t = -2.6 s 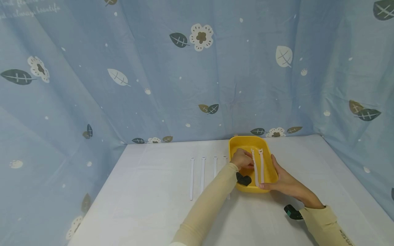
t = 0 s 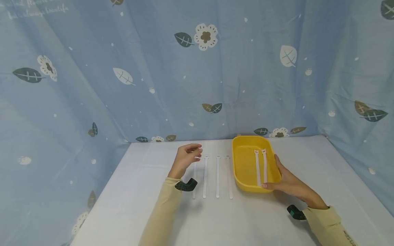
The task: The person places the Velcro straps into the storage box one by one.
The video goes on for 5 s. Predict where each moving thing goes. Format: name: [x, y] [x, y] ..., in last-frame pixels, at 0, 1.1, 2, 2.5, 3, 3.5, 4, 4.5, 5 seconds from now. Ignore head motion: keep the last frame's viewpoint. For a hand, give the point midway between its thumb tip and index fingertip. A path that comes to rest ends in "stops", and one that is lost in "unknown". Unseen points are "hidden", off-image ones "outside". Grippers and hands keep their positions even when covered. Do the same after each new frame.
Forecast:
left hand: [200, 149] [190, 159] [191, 166] [193, 169] [194, 171] [193, 170] [192, 172] [190, 172] [190, 168]

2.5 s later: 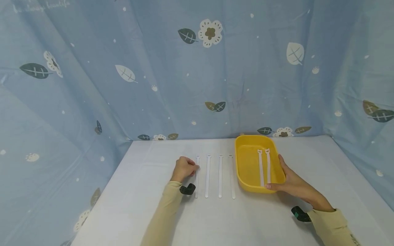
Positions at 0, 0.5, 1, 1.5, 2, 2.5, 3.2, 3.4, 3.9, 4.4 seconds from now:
white Velcro strap: [197, 176] [197, 177] [197, 177] [195, 176] [194, 176] [195, 173] [197, 169] [198, 167] [201, 165] [206, 163]
left hand: [195, 168] [196, 170] [195, 170] [194, 171] [192, 171] [192, 167] [195, 163] [196, 162] [199, 159] [203, 156]

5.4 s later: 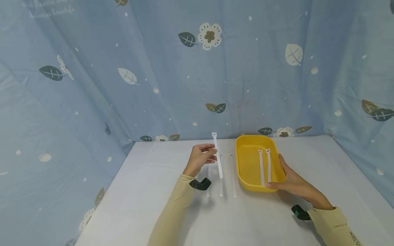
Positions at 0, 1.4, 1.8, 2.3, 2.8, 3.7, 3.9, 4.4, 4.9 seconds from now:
white Velcro strap: [218, 156] [236, 153] [242, 152] [246, 152] [251, 154] [255, 159] [257, 160] [257, 162] [258, 165]
left hand: [215, 149] [234, 146] [240, 145] [245, 146] [250, 148] [255, 154] [256, 155] [255, 158] [255, 162]

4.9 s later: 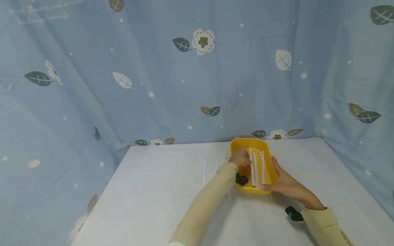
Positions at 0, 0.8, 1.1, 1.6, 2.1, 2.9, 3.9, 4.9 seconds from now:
left hand: [249, 164] [248, 167] [248, 167] [248, 168] [248, 168] [248, 168] [250, 161] [227, 155]

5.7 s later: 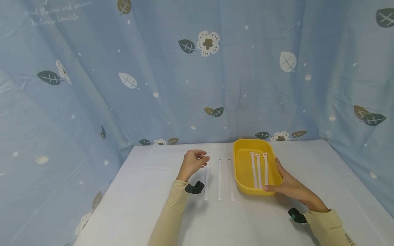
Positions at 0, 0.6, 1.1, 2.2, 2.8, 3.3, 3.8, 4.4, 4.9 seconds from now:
left hand: [207, 157] [201, 162] [202, 166] [206, 171] [207, 173] [207, 174] [206, 173] stops

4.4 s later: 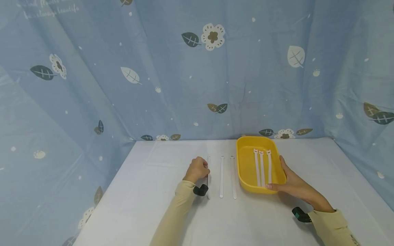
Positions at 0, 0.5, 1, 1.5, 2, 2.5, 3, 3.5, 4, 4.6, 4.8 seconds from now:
white Velcro strap: [208, 176] [208, 176] [209, 175] [210, 173] [211, 168] [214, 164] [219, 158] [226, 152] [236, 146] [245, 145] [247, 144]
left hand: [206, 170] [206, 170] [207, 168] [206, 166] [208, 162] [211, 157] [216, 151] [224, 145] [233, 140] [243, 138] [246, 137]

